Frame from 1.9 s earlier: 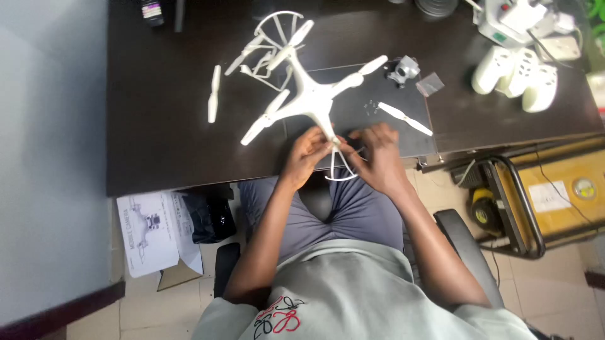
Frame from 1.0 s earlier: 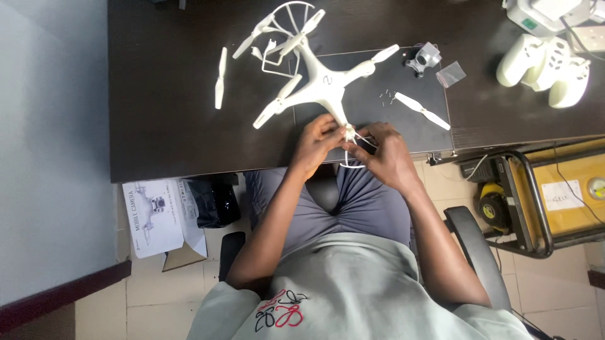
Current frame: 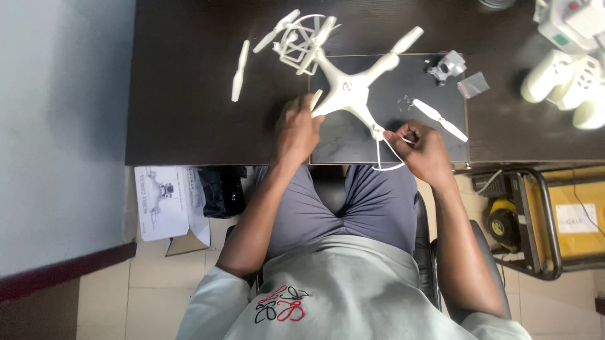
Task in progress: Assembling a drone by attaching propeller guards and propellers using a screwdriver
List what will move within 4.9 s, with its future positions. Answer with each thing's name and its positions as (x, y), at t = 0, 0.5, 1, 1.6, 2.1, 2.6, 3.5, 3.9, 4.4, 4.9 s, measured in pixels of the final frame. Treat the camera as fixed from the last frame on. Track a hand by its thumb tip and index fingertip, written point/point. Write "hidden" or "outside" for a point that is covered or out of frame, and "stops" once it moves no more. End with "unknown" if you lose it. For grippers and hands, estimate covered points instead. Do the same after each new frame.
white propeller: (441, 119) (441, 119) (441, 119) (443, 116) (451, 110) (448, 108) (402, 115) (402, 121) (404, 123) (404, 125)
small black screwdriver: (409, 138) (412, 138) (436, 131) (462, 123) (474, 122) (472, 115) (441, 115) (435, 133) stops
left hand: (321, 117)/(314, 98) (328, 128)/(317, 111) (328, 115)/(320, 98) (370, 126)/(365, 107) (372, 144)/(359, 117) (377, 140)/(374, 114) (397, 120)/(401, 114) (396, 123)/(403, 119) (398, 126)/(404, 124) (399, 128)/(402, 128)
right hand: (386, 138)/(395, 142) (390, 139)/(397, 141) (427, 116)/(419, 119) (440, 125)/(450, 120) (454, 117)/(453, 119) (448, 114)/(446, 114) (447, 121)/(437, 107) (424, 131)/(426, 126) (419, 127)/(424, 127) (418, 129)/(422, 128)

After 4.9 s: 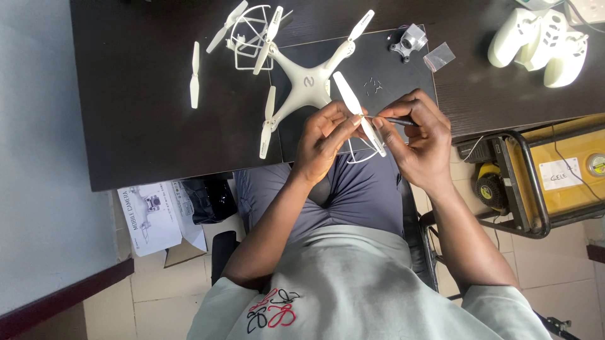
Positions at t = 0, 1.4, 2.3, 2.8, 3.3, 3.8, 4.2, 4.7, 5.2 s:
white propeller: (361, 115) (350, 123) (351, 121) (352, 122) (346, 128) (345, 125) (340, 120) (347, 118) (351, 117)
small black screwdriver: (393, 120) (374, 122) (377, 122) (373, 128) (371, 126) (368, 123) (370, 102) (376, 115) (380, 109)
left hand: (359, 118)/(363, 117) (350, 129)/(353, 124) (347, 128)/(351, 120) (350, 129)/(354, 118) (344, 134)/(346, 126) (342, 130)/(342, 122) (332, 124)/(337, 118) (342, 120)/(343, 113) (341, 134)/(328, 117)
right hand: (377, 117)/(381, 116) (357, 124)/(354, 117) (357, 124)/(355, 117) (353, 128)/(365, 126) (355, 124)/(363, 124) (352, 126)/(359, 118) (379, 105)/(369, 96) (360, 126)/(359, 123) (367, 116)/(360, 117)

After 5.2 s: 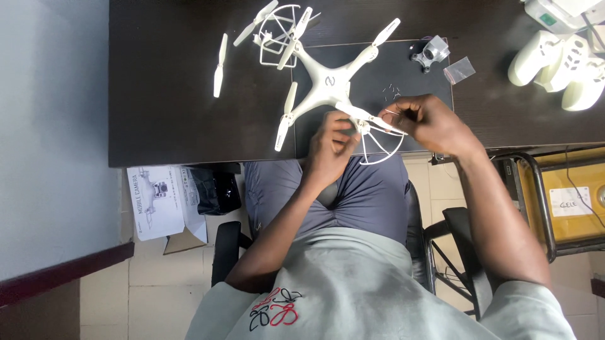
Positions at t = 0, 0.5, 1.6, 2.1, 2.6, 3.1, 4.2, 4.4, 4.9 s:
white quadcopter drone: (331, 84) (330, 83) (328, 82) (328, 82) (327, 83) (326, 85) (325, 85) (322, 86) (317, 87)
white propeller: (371, 118) (365, 123) (355, 124) (354, 123) (350, 127) (343, 131) (333, 128) (330, 130) (321, 132)
small black screwdriver: (400, 113) (396, 112) (384, 110) (383, 109) (376, 111) (370, 113) (362, 113) (360, 112) (351, 109)
left hand: (358, 135)/(347, 117) (363, 136)/(358, 110) (354, 132)/(354, 119) (355, 133)/(353, 116) (354, 134)/(354, 118) (346, 131)/(347, 121) (337, 127)/(340, 120) (334, 128)/(339, 121) (318, 132)/(326, 123)
right hand: (387, 119)/(379, 119) (381, 123)/(372, 124) (372, 122)/(362, 124) (369, 122)/(361, 124) (366, 125)/(358, 127) (361, 124)/(355, 126) (348, 129)/(345, 130) (347, 130)/(346, 129) (353, 118)/(343, 112)

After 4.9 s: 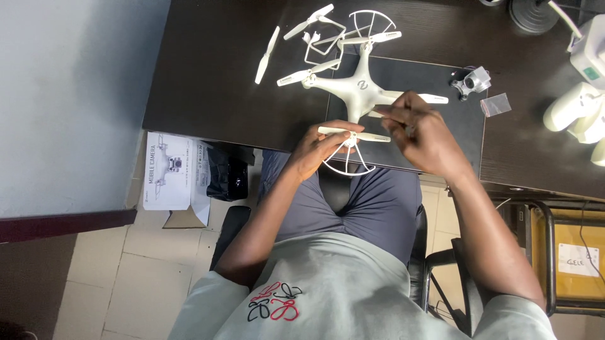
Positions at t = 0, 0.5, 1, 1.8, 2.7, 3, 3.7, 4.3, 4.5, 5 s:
white quadcopter drone: (361, 90) (360, 91) (355, 92) (354, 100) (363, 86) stops
small black screwdriver: (389, 117) (376, 129) (377, 128) (381, 128) (378, 123) (378, 122) (375, 124) (360, 129) hidden hidden
left hand: (352, 133)/(360, 127) (357, 137)/(362, 129) (355, 138)/(362, 132) (356, 143)/(364, 137) (361, 138)/(364, 126) (361, 137)/(364, 126) (362, 140)/(364, 128) (359, 141)/(363, 130) (362, 145)/(365, 132) (359, 141)/(358, 133)
right hand: (389, 126)/(380, 118) (376, 133)/(370, 122) (383, 139)/(369, 128) (379, 138)/(371, 128) (377, 133)/(370, 121) (377, 133)/(371, 120) (370, 129)/(368, 121) (363, 132)/(363, 124) stops

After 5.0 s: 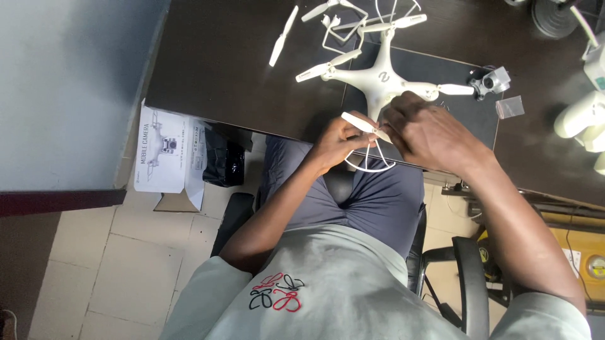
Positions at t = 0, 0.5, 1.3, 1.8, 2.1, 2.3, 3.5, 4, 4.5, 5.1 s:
left hand: (376, 139)/(375, 130) (373, 141)/(376, 125) (368, 136)/(369, 121) (376, 134)/(379, 115) (375, 135)/(379, 118) (371, 132)/(378, 116) (371, 125)/(377, 115) (373, 127)/(377, 117) (372, 126)/(377, 115) (377, 134)/(379, 122)
right hand: (383, 131)/(387, 124) (387, 132)/(393, 121) (381, 128)/(386, 123) (389, 126)/(391, 116) (385, 127)/(398, 123) (382, 123)/(398, 123) (388, 123)/(385, 110) (399, 134)/(400, 133) (398, 131)/(405, 140) (398, 126)/(411, 141)

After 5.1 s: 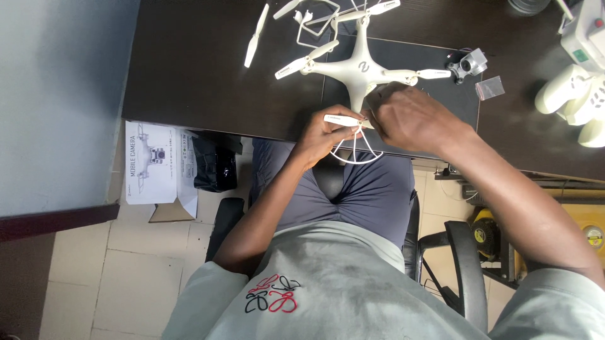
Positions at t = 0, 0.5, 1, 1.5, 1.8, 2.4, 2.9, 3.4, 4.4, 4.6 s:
white quadcopter drone: (362, 71) (361, 71) (361, 69) (361, 69) (364, 68) (366, 58) (407, 17) (388, 43) (356, 48) (350, 50)
white propeller: (360, 123) (359, 124) (362, 122) (362, 120) (367, 120) (366, 105) (400, 119) (410, 123) (395, 115) (391, 116)
small black screwdriver: hidden hidden hidden hidden hidden (441, 126) (476, 141) (441, 133) (444, 110) (428, 126)
left hand: (360, 129)/(362, 116) (358, 132)/(360, 117) (367, 131)/(364, 115) (365, 129)/(365, 116) (357, 135)/(369, 114) (357, 106)/(364, 99) (391, 108)/(401, 79) (397, 124)/(397, 97) (382, 114)/(378, 93) (383, 119)/(374, 93)
right hand: (380, 119)/(394, 133) (371, 121)/(366, 114) (368, 113)/(373, 115) (371, 112)/(379, 105) (378, 116)/(378, 106) (443, 124)/(438, 124) (484, 146)/(485, 127) (407, 123)/(413, 130) (427, 112)/(436, 107) (441, 115)/(425, 114)

